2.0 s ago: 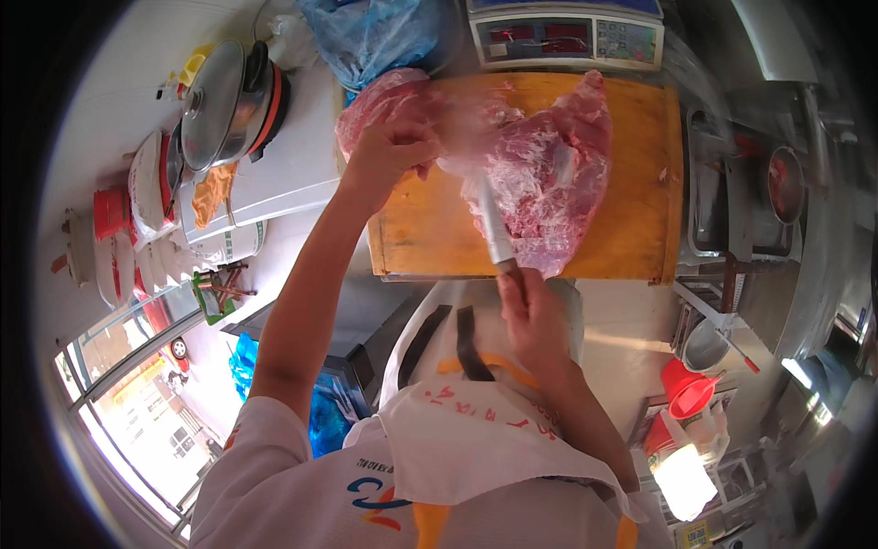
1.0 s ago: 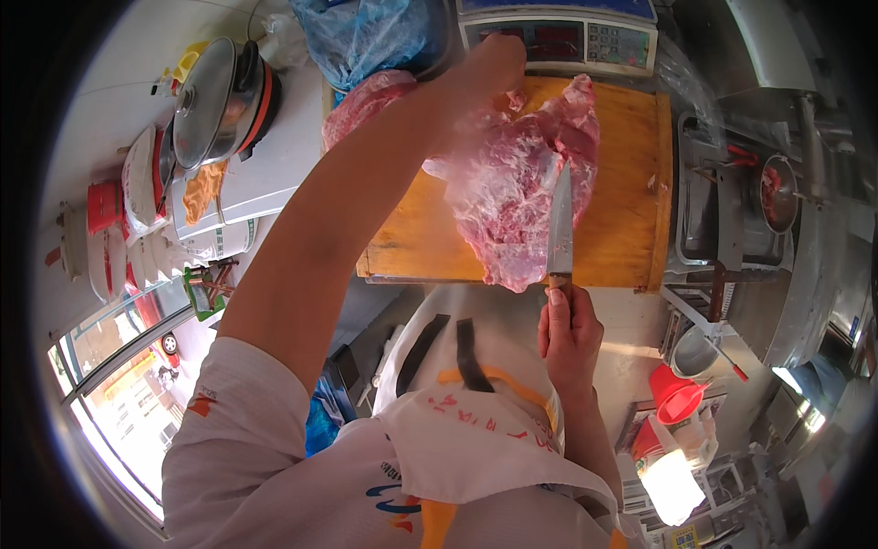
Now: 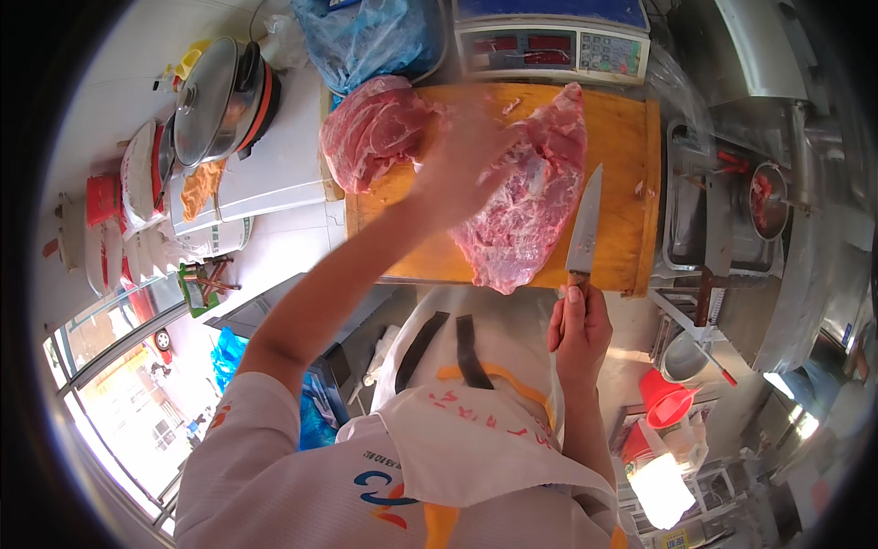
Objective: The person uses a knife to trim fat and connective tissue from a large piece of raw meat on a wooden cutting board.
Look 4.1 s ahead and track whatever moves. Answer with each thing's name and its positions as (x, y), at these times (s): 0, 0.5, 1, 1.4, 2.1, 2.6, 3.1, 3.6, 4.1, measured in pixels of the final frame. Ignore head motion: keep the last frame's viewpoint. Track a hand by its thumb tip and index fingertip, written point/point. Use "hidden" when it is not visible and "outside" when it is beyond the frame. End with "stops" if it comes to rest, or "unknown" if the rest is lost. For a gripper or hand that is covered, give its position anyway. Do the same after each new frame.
knife with wooden handle: (582, 243) (570, 245) (623, 261) (606, 244) (583, 243) (549, 220) (543, 219) (523, 247) (528, 276)
left hand: (506, 164)/(522, 133) (513, 170)/(528, 136) (555, 246)/(574, 203) (513, 243)/(528, 213) (504, 211)/(510, 174) (523, 161)/(524, 130) (529, 153)/(522, 130) (526, 145)/(523, 115) (463, 216)/(466, 198)
right hand: (575, 290)/(561, 296) (570, 285)/(567, 293) (619, 304)/(607, 312) (608, 292)/(595, 296) (589, 294)/(591, 275) (547, 252)/(559, 236) (544, 251)/(553, 240) (524, 275)/(539, 269) (528, 329)/(539, 302)

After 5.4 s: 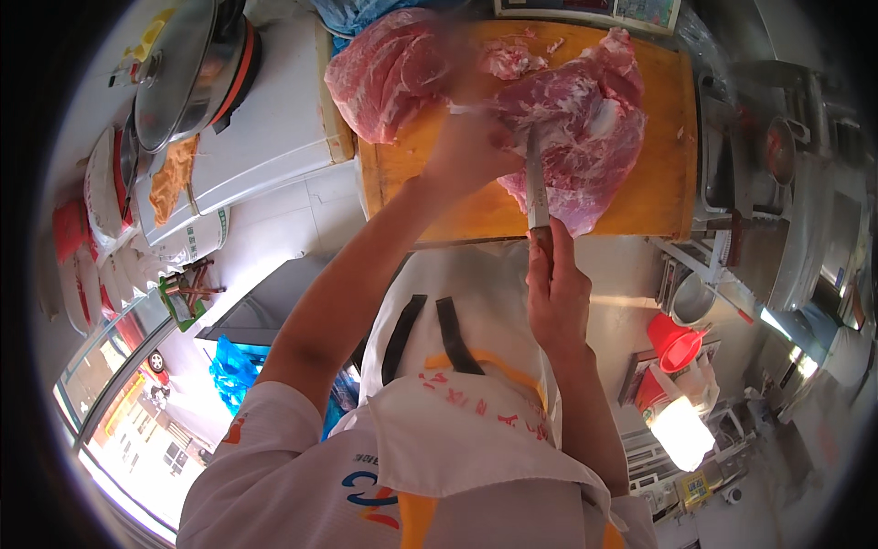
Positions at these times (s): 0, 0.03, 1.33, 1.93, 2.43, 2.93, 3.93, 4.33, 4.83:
knife with wooden handle: (538, 203) (535, 205) (494, 267) (489, 254) (490, 254) (552, 246) (499, 196) (489, 259) (496, 191)
large piece of raw meat with white fat: (569, 130) (567, 133) (557, 140) (556, 141) (554, 140) (559, 135) (554, 138) (553, 137) (559, 142)
left hand: (515, 161)/(504, 145) (514, 161)/(503, 146) (468, 163)/(465, 161) (459, 163)/(454, 166) (443, 154)/(443, 153) (518, 170)/(497, 159) (488, 158)/(473, 147) (471, 148)/(457, 138) (476, 151)/(464, 141)
right hand: (540, 251)/(548, 220) (538, 252)/(546, 221) (497, 309)/(509, 276) (485, 301)/(502, 266) (486, 299)/(501, 266) (557, 290)/(569, 256) (485, 239)/(500, 241) (478, 296)/(494, 300) (475, 238)/(491, 245)

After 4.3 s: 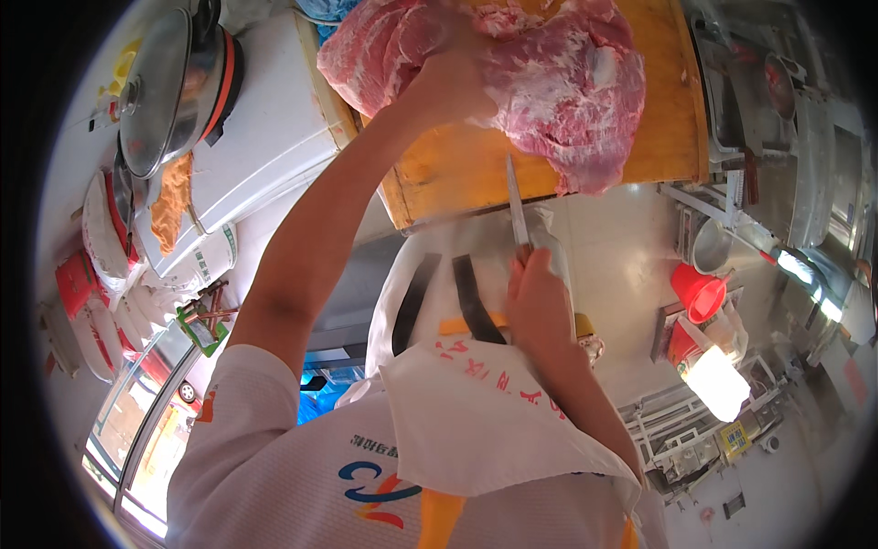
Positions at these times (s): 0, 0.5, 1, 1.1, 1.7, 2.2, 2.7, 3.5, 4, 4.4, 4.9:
knife with wooden handle: (519, 222) (516, 152) (513, 161) (519, 153) (518, 155) (517, 178) (578, 155) (540, 62) (537, 58) (536, 100) (541, 105)
pale strip of fat: hidden hidden hidden hidden hidden (495, 99) (493, 116) (501, 87) (497, 80) (503, 97) (506, 101)
left hand: (483, 113)/(466, 105) (489, 115)/(474, 107) (486, 105)/(475, 90) (492, 104)/(480, 92) (487, 98)/(477, 88) (492, 96)/(482, 76) (481, 116)/(481, 110) (498, 105)/(493, 107) (497, 80)/(497, 78) (486, 86)/(499, 85) (487, 93)/(499, 94)
right hand: (513, 261)/(530, 264) (501, 203)/(519, 208) (502, 207)/(520, 214) (505, 189)/(522, 197) (504, 193)/(524, 199) (512, 226)/(527, 231) (578, 178)/(596, 176) (572, 70)/(599, 73) (569, 69)/(602, 72) (574, 118)/(601, 118) (565, 129)/(599, 135)

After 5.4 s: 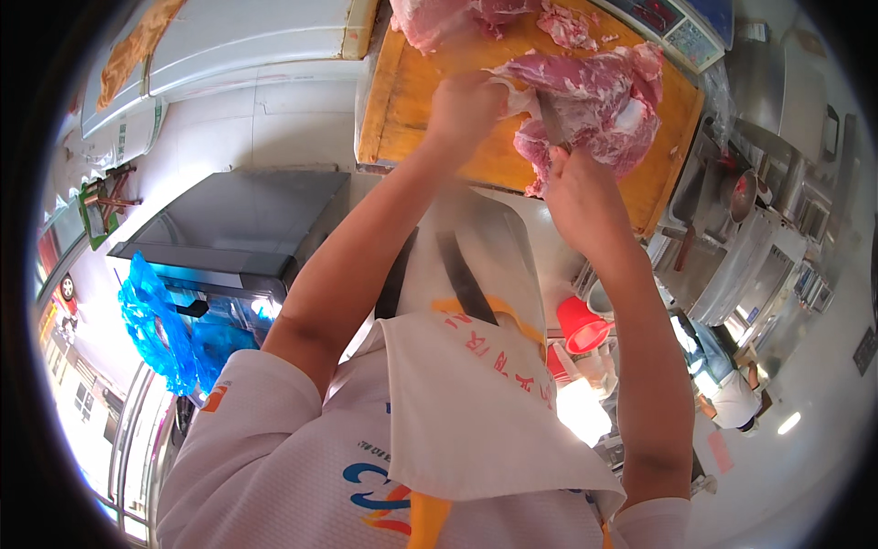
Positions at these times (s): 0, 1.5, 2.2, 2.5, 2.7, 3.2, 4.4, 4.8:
knife with wooden handle: (554, 130) (590, 184) (729, 213) (728, 218) (708, 219) (705, 229) (613, 213) (608, 214)
pale strip of fat: (519, 99) (523, 185) (663, 213) (689, 217) (677, 211) (681, 191) (634, 170) (631, 171)
left hand: (498, 95)/(502, 102) (463, 214)/(501, 206) (667, 237)/(669, 193) (709, 225)/(710, 208) (691, 222)/(702, 207) (677, 188)/(672, 182) (616, 188)/(607, 176) (617, 186)/(607, 179)
right hand: (552, 152)/(564, 174) (530, 208)/(538, 192) (664, 241)/(679, 201) (680, 239)/(690, 218) (671, 236)/(678, 231) (670, 243)/(675, 247) (607, 247)/(609, 252) (600, 239)/(606, 247)

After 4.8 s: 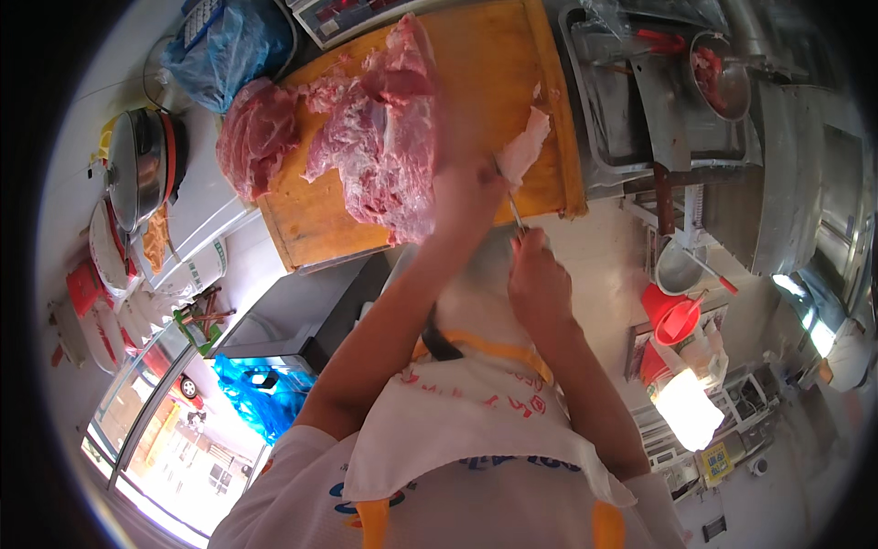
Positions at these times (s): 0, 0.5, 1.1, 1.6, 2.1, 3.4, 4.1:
knife with wooden handle: (514, 213) (509, 196) (517, 185) (538, 146) (571, 138) (525, 27) hidden
small scrap of connective tissue: hidden hidden (468, 190) (366, 88) hidden (357, 332) (556, 387)
left hand: (502, 179)/(494, 176) (495, 184)/(487, 180) (438, 196)/(459, 176) (342, 116)/(358, 93) (325, 76)/(327, 74) (347, 338)/(352, 329) (552, 392)/(550, 390)
right hand: (516, 246)/(531, 251) (510, 234)/(525, 235) (523, 234)/(536, 236) (542, 201)/(547, 203) (566, 195)/(569, 201) (540, 51)/(542, 32) (415, 310)/(401, 310)

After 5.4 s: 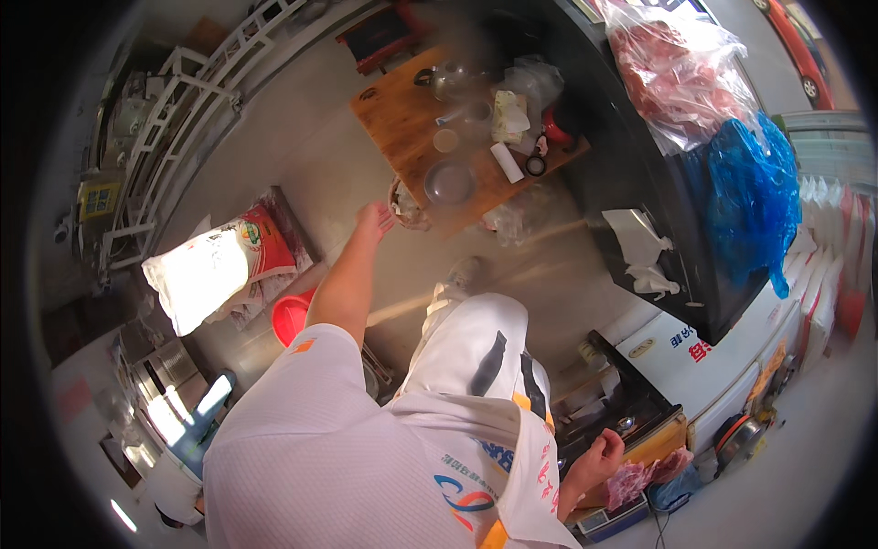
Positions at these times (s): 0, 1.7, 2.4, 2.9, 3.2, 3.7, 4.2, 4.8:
large piece of raw meat with white fat: (627, 482) (625, 482) (622, 480) (622, 485) (614, 490) (605, 495) (601, 496) (609, 496)
left hand: (378, 204)/(382, 203) (642, 469)/(648, 476) (621, 482)/(628, 486) (630, 477)/(634, 483) (621, 484)/(626, 482) (611, 496)/(616, 500) (603, 500)/(614, 508) (614, 488)/(623, 485)
right hand: (604, 438)/(605, 434) (604, 499)/(596, 498) (622, 497)/(614, 500) (622, 488)/(633, 491) (614, 506)/(622, 504) (597, 514)/(603, 511) (590, 515)/(597, 512) (616, 510)/(624, 506)

